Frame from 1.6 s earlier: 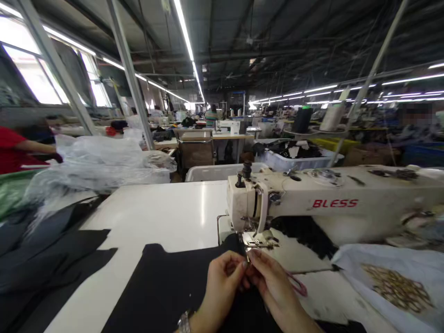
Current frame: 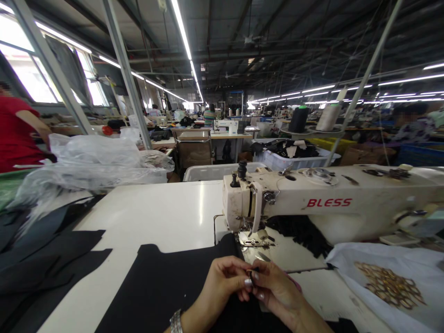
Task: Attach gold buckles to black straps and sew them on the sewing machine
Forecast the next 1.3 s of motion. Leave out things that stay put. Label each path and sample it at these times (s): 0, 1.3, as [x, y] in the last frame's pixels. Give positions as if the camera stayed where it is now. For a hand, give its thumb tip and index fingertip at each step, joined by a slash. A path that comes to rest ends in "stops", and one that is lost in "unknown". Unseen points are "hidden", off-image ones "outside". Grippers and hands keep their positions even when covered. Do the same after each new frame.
right hand: [251, 276]/[252, 276] [250, 264]/[255, 277]

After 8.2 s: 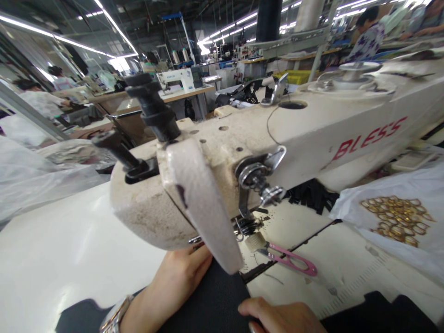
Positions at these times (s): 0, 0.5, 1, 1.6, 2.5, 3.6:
black fabric panel: [205, 307] [203, 306] [196, 328] outside outside outside
left hand: [212, 253]/[216, 255] [214, 249]/[214, 258] [215, 240]/[216, 244] stops

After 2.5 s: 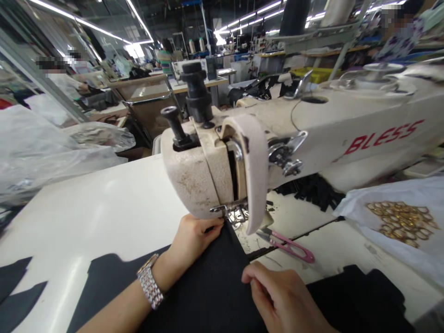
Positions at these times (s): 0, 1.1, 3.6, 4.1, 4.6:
black fabric panel: [194, 296] [200, 291] outside hidden hidden
left hand: [221, 222]/[222, 225] [221, 220]/[223, 223] [178, 277]/[185, 280] unknown

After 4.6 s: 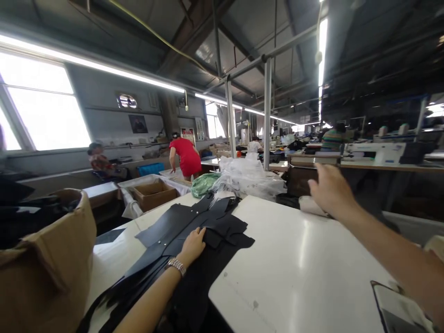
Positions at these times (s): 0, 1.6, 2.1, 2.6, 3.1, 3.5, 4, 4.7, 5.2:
black fabric panel: [201, 248] outside outside outside outside [349, 332] stops
right hand: [312, 178]/[317, 165] outside unknown

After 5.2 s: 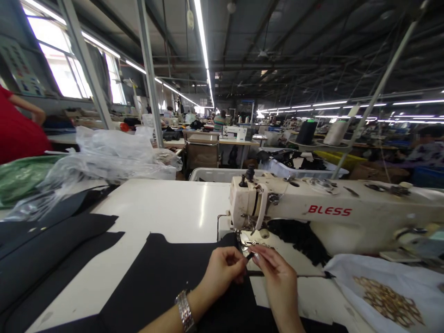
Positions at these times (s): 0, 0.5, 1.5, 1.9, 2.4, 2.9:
short black strap: [249, 256] [250, 257] [249, 262] [251, 267] [251, 272] [249, 262]
gold buckle: [246, 252] [247, 250] [249, 258] [251, 263] [250, 269] [247, 260]
left hand: [252, 259]/[244, 267] [251, 258]/[245, 267] [248, 263]/[251, 266] [251, 269]/[246, 262] [253, 276]/[245, 270] [248, 262]/[239, 263]
right hand: [255, 255]/[254, 249] [257, 257]/[256, 249] [253, 259]/[252, 256] [253, 263]/[251, 262] [250, 267]/[253, 272] [251, 265]/[249, 263]

